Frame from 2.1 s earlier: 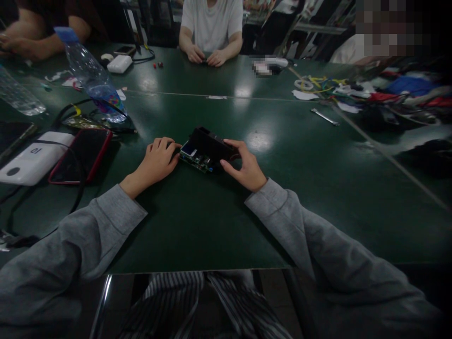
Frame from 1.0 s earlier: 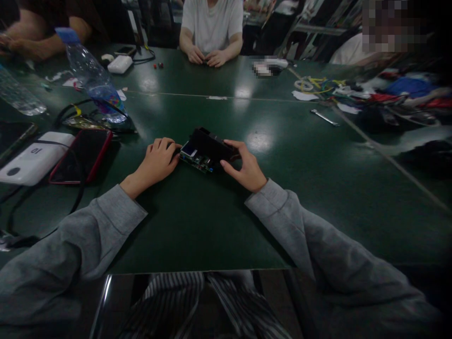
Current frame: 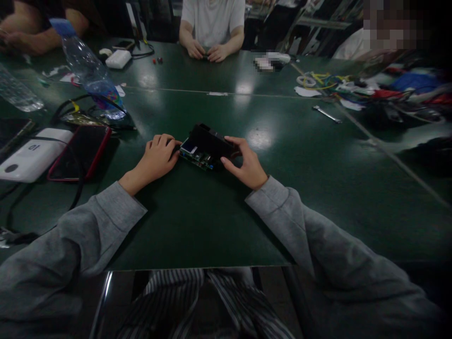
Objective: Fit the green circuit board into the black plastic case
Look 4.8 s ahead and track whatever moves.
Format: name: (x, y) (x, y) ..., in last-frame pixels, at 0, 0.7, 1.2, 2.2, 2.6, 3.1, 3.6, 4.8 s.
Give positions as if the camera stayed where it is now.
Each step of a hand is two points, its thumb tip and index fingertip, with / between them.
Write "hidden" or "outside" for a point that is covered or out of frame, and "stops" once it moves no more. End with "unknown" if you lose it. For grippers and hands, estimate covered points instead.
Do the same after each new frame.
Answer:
black plastic case: (211, 144) (212, 145) (212, 145) (212, 145) (211, 144) (212, 144) (230, 126) (202, 155)
right hand: (222, 161)/(223, 138) (222, 161)/(224, 138) (221, 162)/(223, 138) (221, 162)/(223, 138) (222, 161)/(223, 138) (222, 161)/(224, 137) (233, 150)/(241, 126) (211, 172)/(206, 151)

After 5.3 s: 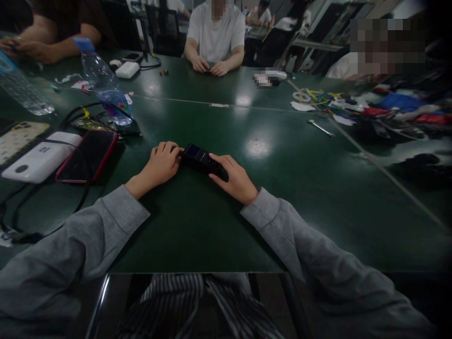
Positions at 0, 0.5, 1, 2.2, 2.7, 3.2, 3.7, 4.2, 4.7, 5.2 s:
black plastic case: (205, 162) (230, 137) (229, 149) (229, 137) (203, 156) (205, 159) stops
left hand: (179, 158)/(182, 151) (180, 158)/(184, 151) (182, 158)/(185, 151) (175, 158)/(180, 149) (174, 157)/(179, 150) (175, 158)/(179, 149) (175, 159)/(180, 149) (177, 159)/(187, 144) (178, 161)/(191, 143) (178, 163)/(182, 150)
right hand: (212, 175)/(209, 154) (234, 156)/(241, 132) (233, 160)/(234, 142) (232, 158)/(244, 133) (216, 170)/(212, 151) (213, 173)/(212, 155) (214, 176)/(211, 158) (215, 175)/(213, 156) (216, 174)/(218, 149) (215, 176)/(215, 150)

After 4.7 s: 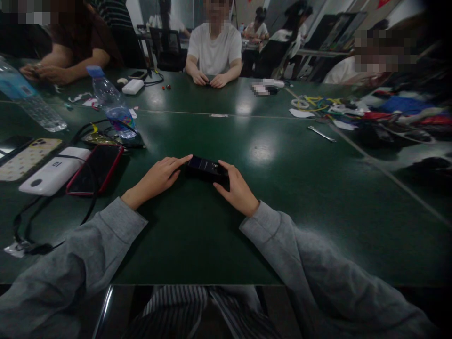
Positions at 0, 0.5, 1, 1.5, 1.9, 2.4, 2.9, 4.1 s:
black plastic case: (208, 170) (205, 171) (206, 172) (206, 173) (206, 173) (215, 158) (235, 149) (231, 154)
left hand: (179, 172)/(191, 155) (180, 173)/(183, 161) (180, 172)/(183, 161) (180, 173)/(183, 160) (180, 173)/(183, 161) (180, 173)/(183, 161) (182, 170)/(185, 156) (246, 212)/(250, 204)
right hand: (216, 184)/(217, 160) (215, 186)/(214, 160) (213, 185)/(214, 165) (214, 185)/(214, 162) (215, 184)/(214, 163) (223, 176)/(230, 151) (237, 163)/(246, 145) (235, 168)/(238, 150)

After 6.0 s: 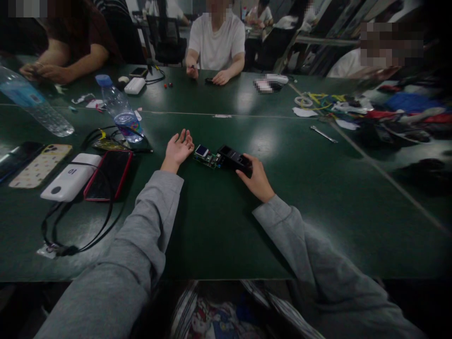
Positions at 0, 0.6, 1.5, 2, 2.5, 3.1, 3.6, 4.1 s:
left hand: (179, 134)/(188, 128) (180, 134)/(187, 130) (191, 143)/(192, 151) (215, 200)/(212, 196) (228, 194)/(226, 191) (167, 135)/(175, 133) (195, 140)/(191, 147) unknown
right hand: (238, 172)/(243, 154) (174, 185)/(170, 182) (204, 151)/(198, 147) (214, 148)/(204, 145) (242, 158)/(229, 158) (251, 150)/(246, 149) (232, 165)/(238, 147) (233, 166)/(238, 150)

